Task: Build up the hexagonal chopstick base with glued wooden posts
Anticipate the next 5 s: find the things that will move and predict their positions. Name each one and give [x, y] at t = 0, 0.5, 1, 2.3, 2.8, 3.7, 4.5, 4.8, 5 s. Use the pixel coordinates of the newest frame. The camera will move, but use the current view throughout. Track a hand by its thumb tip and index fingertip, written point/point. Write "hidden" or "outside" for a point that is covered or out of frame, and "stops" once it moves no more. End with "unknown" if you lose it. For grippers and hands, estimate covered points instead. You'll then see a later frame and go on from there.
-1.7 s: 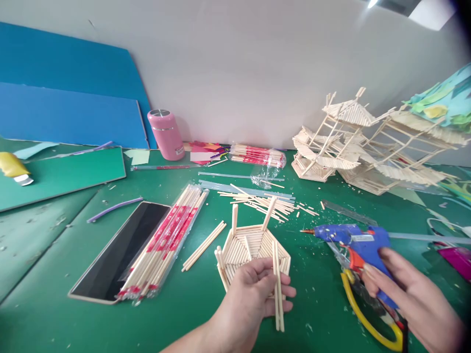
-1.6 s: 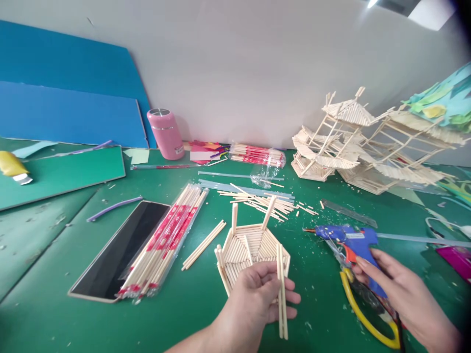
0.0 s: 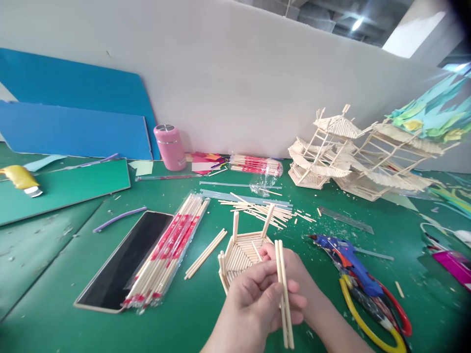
bundle of wooden chopstick pieces: [284, 294] [270, 279] [271, 279] [276, 293] [278, 296] [276, 262] [281, 262] stops
single wooden chopstick piece: [257, 253] [284, 287] [276, 285] [279, 293] [283, 293] hidden hidden hidden hidden
left hand: [292, 282]/[292, 271] [276, 266]/[279, 254] [280, 264]/[284, 254] [285, 272]/[288, 272] [290, 276]/[292, 281] [272, 270]/[278, 266] [274, 275]/[278, 272] [274, 273]/[279, 271] [274, 273]/[277, 265]
right hand: [265, 255]/[267, 266] [286, 275]/[279, 254] [279, 270]/[279, 253] [280, 250]/[275, 248] [283, 254]/[280, 265] [300, 242]/[296, 247] [303, 244]/[301, 251] [304, 244]/[300, 251] [306, 242]/[304, 248]

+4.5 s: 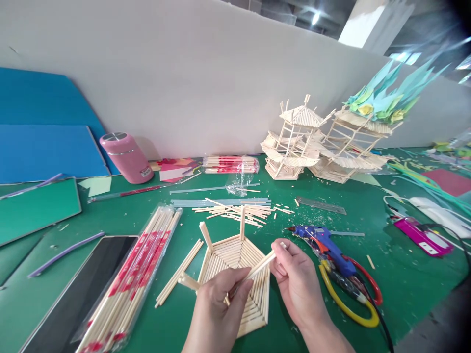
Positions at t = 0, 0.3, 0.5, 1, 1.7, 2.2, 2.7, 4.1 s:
bundle of wooden chopstick pieces: [256, 269] [256, 270] [256, 270] [257, 268] [252, 269] [259, 281] [257, 272] [260, 282]
left hand: [250, 285]/[254, 279] [250, 283]/[255, 278] [250, 283]/[252, 273] [247, 287]/[248, 277] [253, 276]/[262, 272] [261, 278]/[256, 301] [262, 266]/[262, 292] [270, 284]/[265, 306]
right hand: [276, 245]/[275, 252] [276, 245]/[274, 252] [278, 243]/[278, 249] [276, 242]/[282, 255] [272, 256]/[261, 258] [256, 294]/[254, 305] [253, 284]/[254, 297] [255, 300]/[254, 316]

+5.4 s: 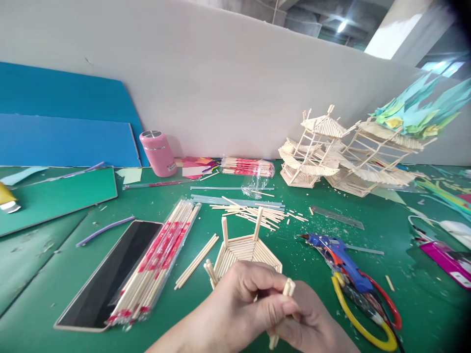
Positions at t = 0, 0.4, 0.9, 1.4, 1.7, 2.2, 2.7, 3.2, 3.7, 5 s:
bundle of wooden chopstick pieces: [281, 314] [271, 297] [272, 299] [278, 311] [283, 313] [285, 310] [283, 311] [282, 312] [284, 315] [285, 295]
left hand: [301, 304]/[309, 334] [275, 258]/[274, 279] [275, 257]/[271, 276] [286, 269]/[278, 293] [290, 275]/[286, 300] [294, 283]/[295, 312] [292, 279]/[292, 309] [291, 278]/[290, 308] [293, 283]/[299, 296] [301, 310]/[317, 304]
right hand: [275, 324]/[272, 339] [269, 293]/[268, 316] [270, 289]/[271, 316] [280, 312]/[280, 336] [284, 318]/[281, 341] [284, 320]/[283, 344] [282, 318]/[281, 341] [279, 314]/[280, 338] [282, 316]/[281, 341] [283, 311]/[265, 312]

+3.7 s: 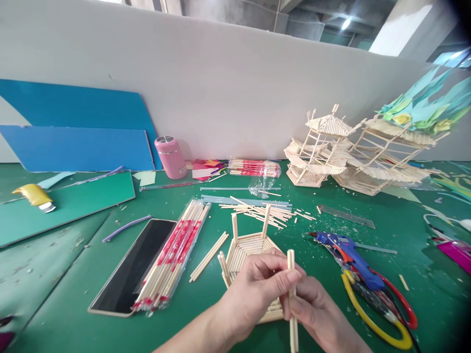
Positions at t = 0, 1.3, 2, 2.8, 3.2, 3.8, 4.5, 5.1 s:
blue hot glue gun: [349, 250] [349, 250] [349, 250] [352, 239] [358, 228] stops
bundle of wooden chopstick pieces: [293, 301] [294, 281] [284, 268] [285, 294] [284, 292] [278, 278] [287, 275] [291, 277]
scissors with red and yellow handles: [367, 295] [367, 295] [367, 295] [367, 295] [367, 295] [361, 281] [357, 290] [351, 296]
left hand: [301, 271]/[307, 284] [309, 293]/[324, 288] [296, 268]/[309, 271] [297, 266]/[304, 287] [298, 266]/[304, 288] [297, 262]/[302, 270] [299, 276]/[304, 288] [297, 280]/[310, 290]
right hand: [291, 302]/[291, 326] [291, 295]/[275, 298] [280, 284]/[277, 291] [366, 254]/[362, 249] [368, 241]/[366, 236] [380, 307]/[372, 283] [353, 314]/[355, 267] [344, 321]/[351, 266]

